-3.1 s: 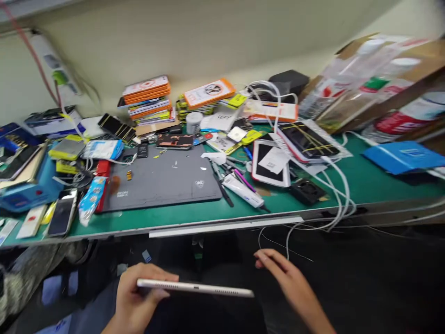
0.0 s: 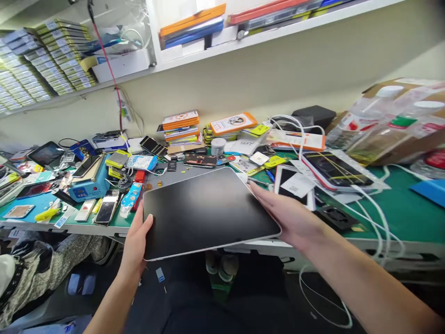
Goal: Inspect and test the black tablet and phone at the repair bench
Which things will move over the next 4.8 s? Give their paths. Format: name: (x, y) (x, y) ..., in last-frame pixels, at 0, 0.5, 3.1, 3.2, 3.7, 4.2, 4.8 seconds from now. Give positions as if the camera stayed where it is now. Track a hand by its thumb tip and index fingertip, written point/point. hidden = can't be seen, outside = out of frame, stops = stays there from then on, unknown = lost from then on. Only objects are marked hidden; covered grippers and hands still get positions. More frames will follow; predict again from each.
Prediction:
black-screen tablet with rose-gold back: (205, 212) (215, 226) (211, 168) (212, 168) (217, 165) (224, 159) (230, 153)
left hand: (153, 213)/(146, 199) (235, 268)/(191, 179) (178, 128)/(176, 140) (179, 127)/(176, 139) (197, 121)/(193, 132) (220, 109)/(215, 118) (245, 96)/(234, 114)
right hand: (244, 187)/(232, 192) (213, 183)/(208, 185) (252, 173)/(230, 179) (253, 174)/(230, 179) (258, 175)/(233, 180) (265, 174)/(240, 174) (267, 170)/(251, 165)

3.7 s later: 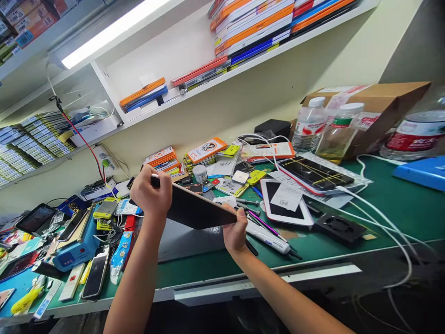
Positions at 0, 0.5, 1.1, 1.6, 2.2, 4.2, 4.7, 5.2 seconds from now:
black-screen tablet with rose-gold back: (193, 207) (198, 199) (203, 191) (199, 191) (201, 198) hidden hidden (211, 195)
left hand: (159, 173)/(157, 183) (175, 159)/(173, 168) (192, 146)/(188, 162) (201, 149)/(201, 146) (188, 152)/(186, 166) unknown
right hand: (240, 207)/(220, 214) (247, 203)/(225, 206) (247, 198)/(232, 194) (247, 200)/(232, 196) (245, 203)/(230, 200) unknown

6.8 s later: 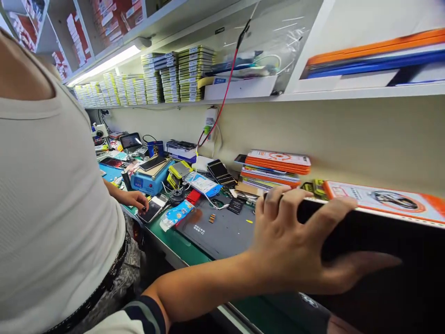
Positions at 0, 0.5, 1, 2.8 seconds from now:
black-screen tablet with rose-gold back: (382, 274) (372, 293) (318, 280) outside
left hand: (407, 263)/(351, 201) (316, 285)/(314, 241) (338, 281)/(298, 247) outside/(397, 283)

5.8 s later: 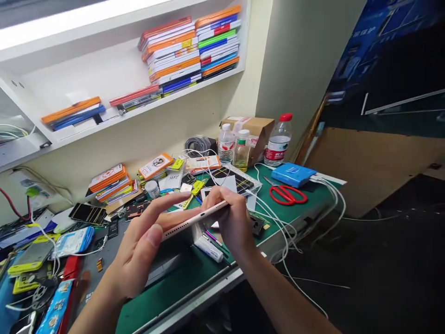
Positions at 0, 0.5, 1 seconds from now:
black-screen tablet with rose-gold back: (179, 232) (189, 242) (198, 243)
left hand: (164, 225)/(190, 205) (178, 239)/(206, 218) (194, 240)/(219, 219)
right hand: (222, 187)/(212, 211) (224, 188)/(216, 210) (229, 184)/(220, 205)

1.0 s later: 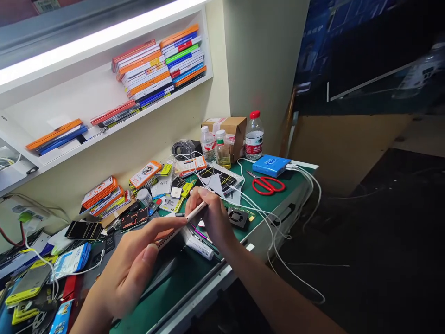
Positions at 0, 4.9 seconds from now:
black-screen tablet with rose-gold back: (170, 246) (143, 258)
left hand: (157, 244)/(184, 222) (126, 269)/(142, 233)
right hand: (199, 187)/(194, 208) (168, 259)/(171, 229)

